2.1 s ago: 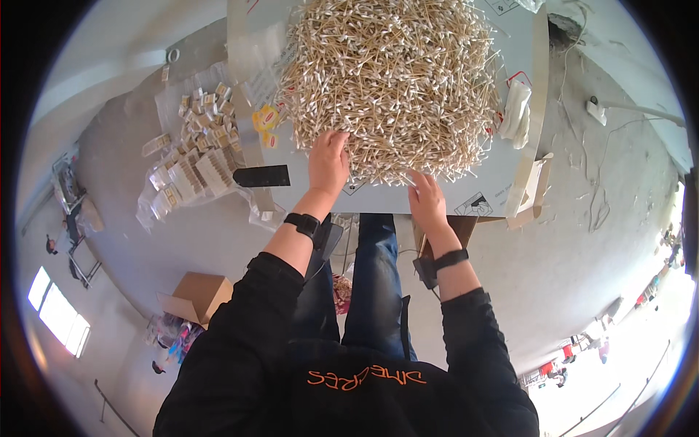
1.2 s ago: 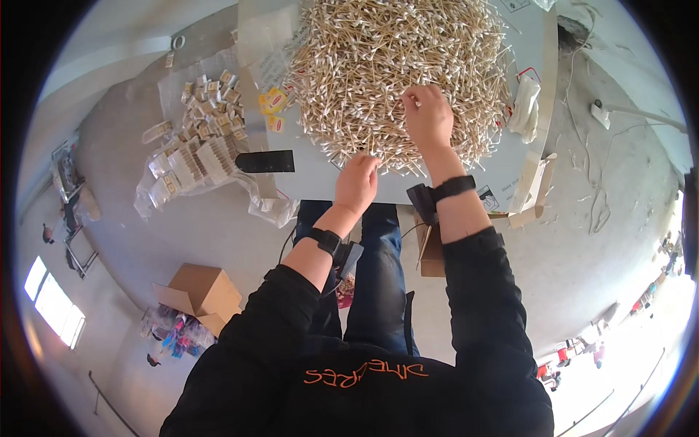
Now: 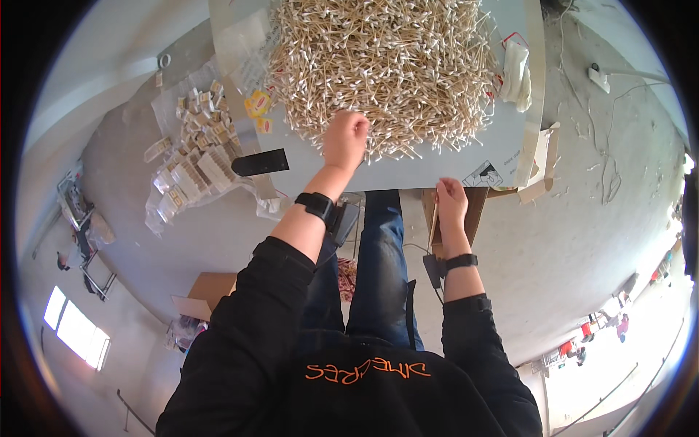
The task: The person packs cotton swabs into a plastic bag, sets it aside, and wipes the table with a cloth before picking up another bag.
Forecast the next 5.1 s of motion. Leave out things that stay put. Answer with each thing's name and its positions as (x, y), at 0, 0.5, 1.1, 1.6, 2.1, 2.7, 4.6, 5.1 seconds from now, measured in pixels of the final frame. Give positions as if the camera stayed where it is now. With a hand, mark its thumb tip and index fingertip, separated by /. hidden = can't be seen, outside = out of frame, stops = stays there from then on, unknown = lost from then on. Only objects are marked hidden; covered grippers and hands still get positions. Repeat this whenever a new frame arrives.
left hand: (361, 121)/(360, 121) (394, 125)/(389, 123) (363, 122)/(357, 125) (354, 126)/(354, 128) (321, 131)/(319, 130) (330, 131)/(329, 128) (415, 111)/(412, 115) (400, 97)/(403, 102)
right hand: (440, 183)/(440, 181) (427, 168)/(426, 166) (419, 150)/(418, 149) (399, 131)/(397, 121) (406, 127)/(398, 123) (397, 120)/(398, 117) (416, 134)/(416, 128) (410, 129)/(407, 128)

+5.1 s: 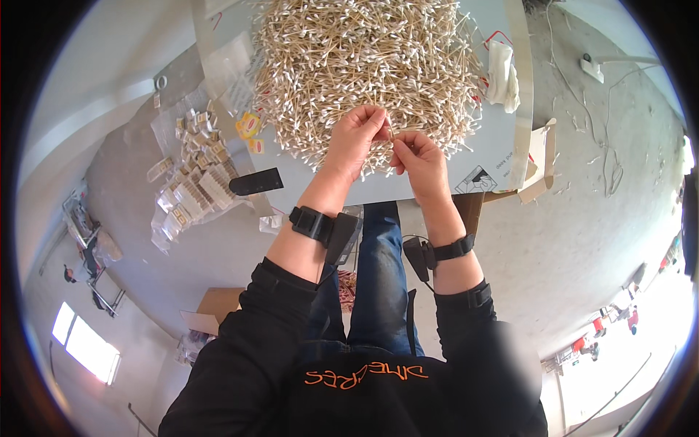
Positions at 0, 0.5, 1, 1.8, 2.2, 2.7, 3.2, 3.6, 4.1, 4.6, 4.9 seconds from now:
wooden cotton swab: (391, 133) (382, 138) (412, 139) (386, 153) (381, 147) (378, 145) (376, 137) (373, 142) (391, 143) (396, 139) (400, 137)
left hand: (382, 111)/(387, 116) (372, 120)/(377, 128) (368, 192)/(364, 199) (378, 132)/(388, 137) (373, 134)/(380, 138) (367, 133)/(371, 133) (373, 136)/(377, 128) (360, 123)/(366, 122) (382, 136)/(383, 139) (387, 124)/(383, 131) (395, 125)/(390, 130)
right hand: (396, 142)/(393, 141) (389, 149)/(385, 148) (414, 150)/(408, 151) (392, 155)/(389, 157) (388, 154)/(386, 159) (389, 148)/(384, 157) (389, 145)/(378, 159) (387, 144)/(375, 155) (406, 140)/(389, 148) (421, 140)/(400, 143) (413, 138)/(401, 139)

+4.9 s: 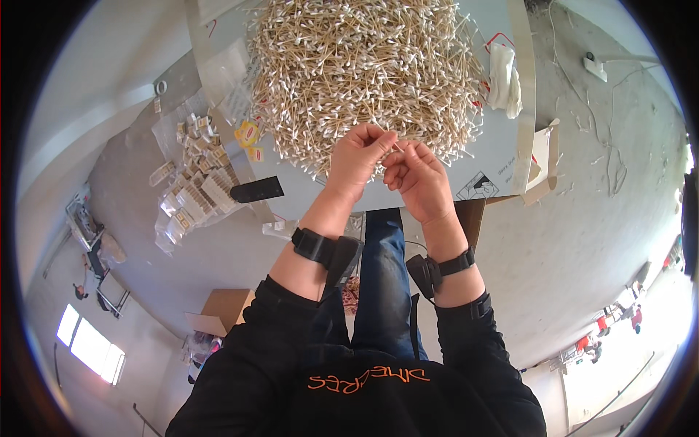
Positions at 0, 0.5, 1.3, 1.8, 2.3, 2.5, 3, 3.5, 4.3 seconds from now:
wooden cotton swab: (398, 147) (460, 223) hidden hidden hidden hidden hidden hidden hidden
wooden cotton swab: hidden hidden hidden (343, 79) (363, 123) (359, 131) (359, 134) (396, 147) hidden
left hand: (392, 135)/(387, 140) (350, 57)/(345, 59) (357, 51)/(359, 51) (343, 71)/(337, 75) (351, 108)/(351, 112) (333, 106)/(333, 108) (320, 107)/(324, 109) (331, 113)/(328, 112) (313, 114)/(305, 98)
right hand: (411, 148)/(398, 150) (458, 230)/(456, 232) (447, 226)/(444, 227) (431, 185)/(428, 182) (368, 128)/(368, 127) (368, 139)/(364, 140) (370, 152)/(359, 160) (400, 169)/(392, 173) (437, 218)/(433, 218)

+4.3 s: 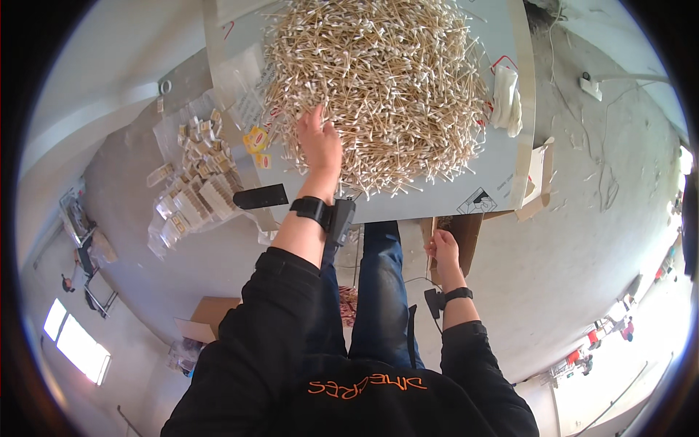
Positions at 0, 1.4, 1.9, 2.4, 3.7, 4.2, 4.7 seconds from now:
left hand: (324, 124)/(317, 108) (302, 96)/(301, 95) (310, 101)/(310, 101) (305, 122)/(302, 124) (356, 128)/(350, 129) (367, 146)/(362, 137) (351, 140)/(354, 139)
right hand: (436, 231)/(432, 231) (457, 149)/(467, 143) (454, 163)/(459, 154) (429, 158)/(437, 148) (406, 163)/(403, 157) (400, 144)/(400, 147) (389, 145)/(386, 149)

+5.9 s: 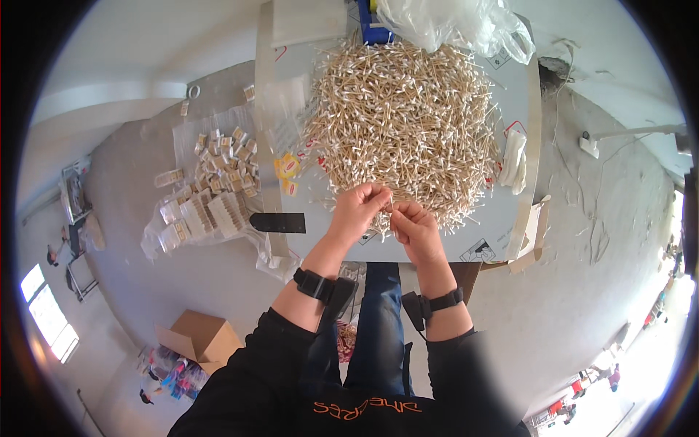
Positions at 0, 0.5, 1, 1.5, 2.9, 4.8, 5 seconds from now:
wooden cotton swab: (391, 203) (394, 203) (401, 201) (395, 209) (370, 211) (397, 211) (425, 237)
left hand: (389, 194)/(389, 197) (389, 197)/(389, 202) (379, 208)/(378, 216) (378, 215)/(381, 214) (341, 215)/(350, 213) (393, 195)/(393, 191) (376, 190)/(377, 188)
right hand: (396, 212)/(392, 209) (393, 208)/(389, 205) (402, 206)/(397, 202) (401, 211)/(393, 214) (374, 215)/(369, 217) (409, 217)/(405, 212) (433, 240)/(430, 239)

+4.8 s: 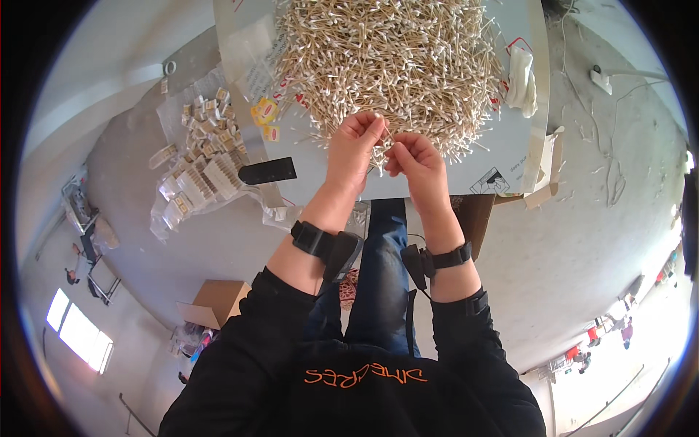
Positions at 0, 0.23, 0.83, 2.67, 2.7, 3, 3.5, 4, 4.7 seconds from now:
pile of cotton swabs: (390, 70) (390, 70) (390, 70) (381, 70) (376, 70) (375, 68) (378, 74) stops
wooden cotton swab: (388, 139) (427, 168) hidden hidden hidden hidden hidden hidden hidden
left hand: (380, 120)/(379, 117) (361, 118)/(363, 116) (364, 124)/(378, 112) (305, 140)/(292, 134) (302, 140)/(290, 136) (292, 136)/(281, 135) (301, 128)/(295, 127) (305, 130)/(298, 129) (309, 130)/(302, 129)
right hand: (402, 144)/(397, 139) (436, 169)/(432, 169) (457, 202)/(456, 199) (416, 100)/(431, 69) (406, 100)/(420, 67) (422, 118)/(430, 86) (462, 131)/(466, 126) (456, 127)/(459, 128) (460, 137)/(462, 135)

